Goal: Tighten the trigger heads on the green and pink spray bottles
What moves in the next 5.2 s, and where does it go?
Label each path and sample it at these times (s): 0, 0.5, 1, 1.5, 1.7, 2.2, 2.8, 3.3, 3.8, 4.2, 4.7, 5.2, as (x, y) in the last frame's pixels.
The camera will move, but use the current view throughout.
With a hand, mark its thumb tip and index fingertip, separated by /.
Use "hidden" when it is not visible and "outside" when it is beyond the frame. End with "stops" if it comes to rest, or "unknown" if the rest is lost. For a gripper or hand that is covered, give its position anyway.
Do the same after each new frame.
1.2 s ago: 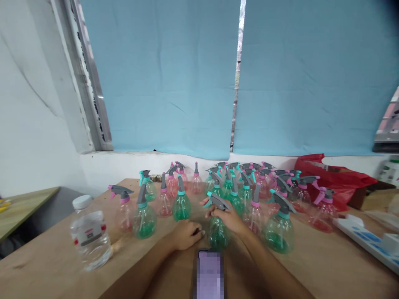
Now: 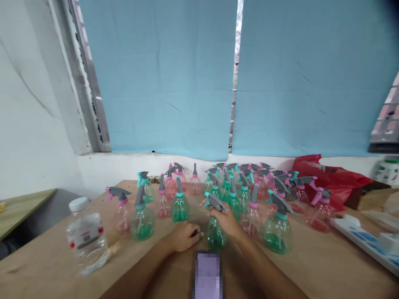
green spray bottle: (216, 228) (216, 228) (216, 228) (214, 229) (210, 226) (206, 214) (198, 207) (196, 205) (194, 201) stops
green spray bottle: (217, 192) (217, 192) (217, 192) (217, 192) (217, 192) (217, 192) (217, 192) (217, 192) (214, 196) (213, 199) (210, 203) (213, 223)
left hand: (202, 234)/(196, 241) (202, 235)/(196, 241) (202, 234)/(196, 241) (198, 236)/(196, 241) (194, 233)/(192, 237) (200, 229)/(199, 233) (196, 219)/(196, 218) (195, 221)/(200, 212) (194, 221)/(197, 211) (194, 221)/(196, 211) (194, 221)/(197, 212) (194, 222)/(197, 220)
right hand: (210, 212)/(203, 202) (210, 212)/(204, 208) (209, 212)/(204, 207) (208, 209)/(204, 205) (207, 215)/(204, 212) (205, 211)/(208, 200) (205, 216)/(203, 198) (207, 216)/(200, 202) (212, 188)/(212, 176) (210, 183)/(209, 180) (204, 190)/(204, 180) (207, 206)/(199, 202)

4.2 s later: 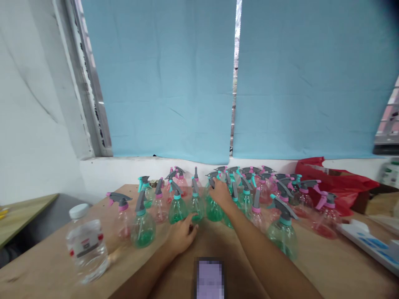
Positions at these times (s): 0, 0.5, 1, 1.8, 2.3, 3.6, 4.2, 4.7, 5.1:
green spray bottle: (214, 205) (211, 210) (214, 231) (219, 237) stops
left hand: (195, 226)/(198, 216) (196, 226)/(199, 218) (196, 228)/(199, 226) (202, 240)/(205, 238) stops
right hand: (212, 187)/(210, 184) (206, 195)/(205, 184) (208, 211)/(200, 207) (211, 218)/(205, 211) (213, 220)/(206, 215) (212, 217)/(206, 215) (212, 218)/(204, 210) (213, 218)/(206, 213) (213, 217)/(206, 213)

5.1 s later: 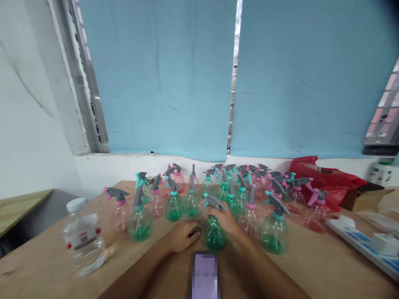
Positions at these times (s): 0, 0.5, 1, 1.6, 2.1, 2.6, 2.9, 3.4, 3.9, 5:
green spray bottle: (215, 228) (210, 221) (210, 211) (209, 199) stops
green spray bottle: (231, 204) (231, 204) (231, 204) (231, 204) (229, 204) (227, 205) (225, 213) (214, 226) (215, 229) (215, 229)
left hand: (199, 234)/(201, 233) (197, 232)/(197, 235) (202, 234)/(205, 232) (200, 234)/(205, 223) (201, 236)/(205, 219) (202, 237)/(206, 221) (203, 236)/(207, 217) (201, 236)/(206, 224) (195, 231)/(198, 229) (195, 231)/(198, 228)
right hand: (209, 212)/(203, 208) (208, 215)/(211, 197) (204, 212)/(214, 196) (218, 203)/(220, 190) (222, 201)/(225, 186) (225, 201)/(223, 186) (222, 201)/(224, 187) (209, 208)/(204, 201) (210, 212)/(203, 208) (208, 211)/(202, 208)

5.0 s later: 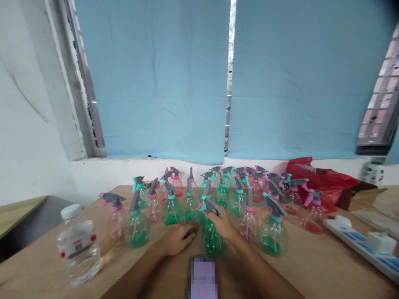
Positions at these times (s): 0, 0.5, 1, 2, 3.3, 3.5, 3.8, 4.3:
green spray bottle: (213, 233) (212, 233) (212, 232) (216, 226) (222, 210) (222, 210) (222, 205) (222, 205)
right hand: (206, 214)/(200, 212) (206, 216)/(198, 211) (206, 214)/(199, 210) (211, 207)/(209, 208) (219, 203)/(226, 191) (220, 202)/(229, 190) (220, 201)/(234, 188) (248, 197)/(246, 187)

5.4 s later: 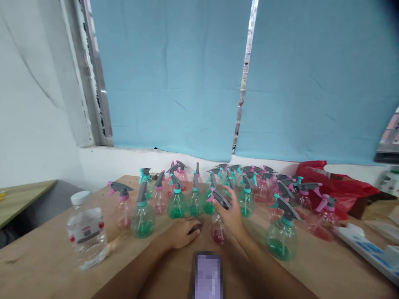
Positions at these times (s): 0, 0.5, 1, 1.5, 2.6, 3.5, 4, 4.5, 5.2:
pink spray bottle: (219, 223) (212, 222) (214, 223) (214, 223) (215, 224) (215, 223) (216, 224) (214, 224) (247, 225)
right hand: (215, 200)/(221, 188) (207, 204)/(199, 196) (210, 205)/(204, 205) (209, 205)/(201, 200) (210, 207)/(206, 208) (211, 207)/(204, 205) (211, 207)/(206, 208) (207, 204)/(201, 202) (222, 195)/(229, 200)

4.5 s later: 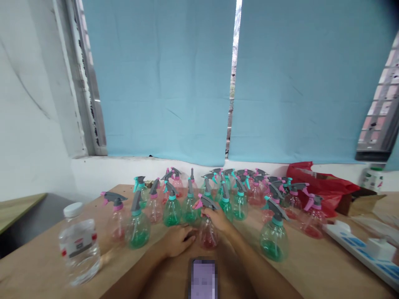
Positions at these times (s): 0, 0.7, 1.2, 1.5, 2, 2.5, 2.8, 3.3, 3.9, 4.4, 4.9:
pink spray bottle: (208, 229) (238, 227) (249, 220) stops
green spray bottle: (274, 236) (274, 236) (274, 236) (274, 236) (274, 236) (277, 233) (276, 242) (215, 225) (206, 223) (206, 225) (208, 229)
right hand: (202, 210)/(196, 209) (216, 200)/(223, 204) (246, 195)/(246, 198) (243, 197)/(241, 196) (252, 185)/(249, 182) (269, 203)/(275, 207) (267, 211)/(276, 216) (212, 202)/(219, 209) (199, 203)/(197, 198) (198, 209)/(195, 206) (203, 213)/(196, 212)

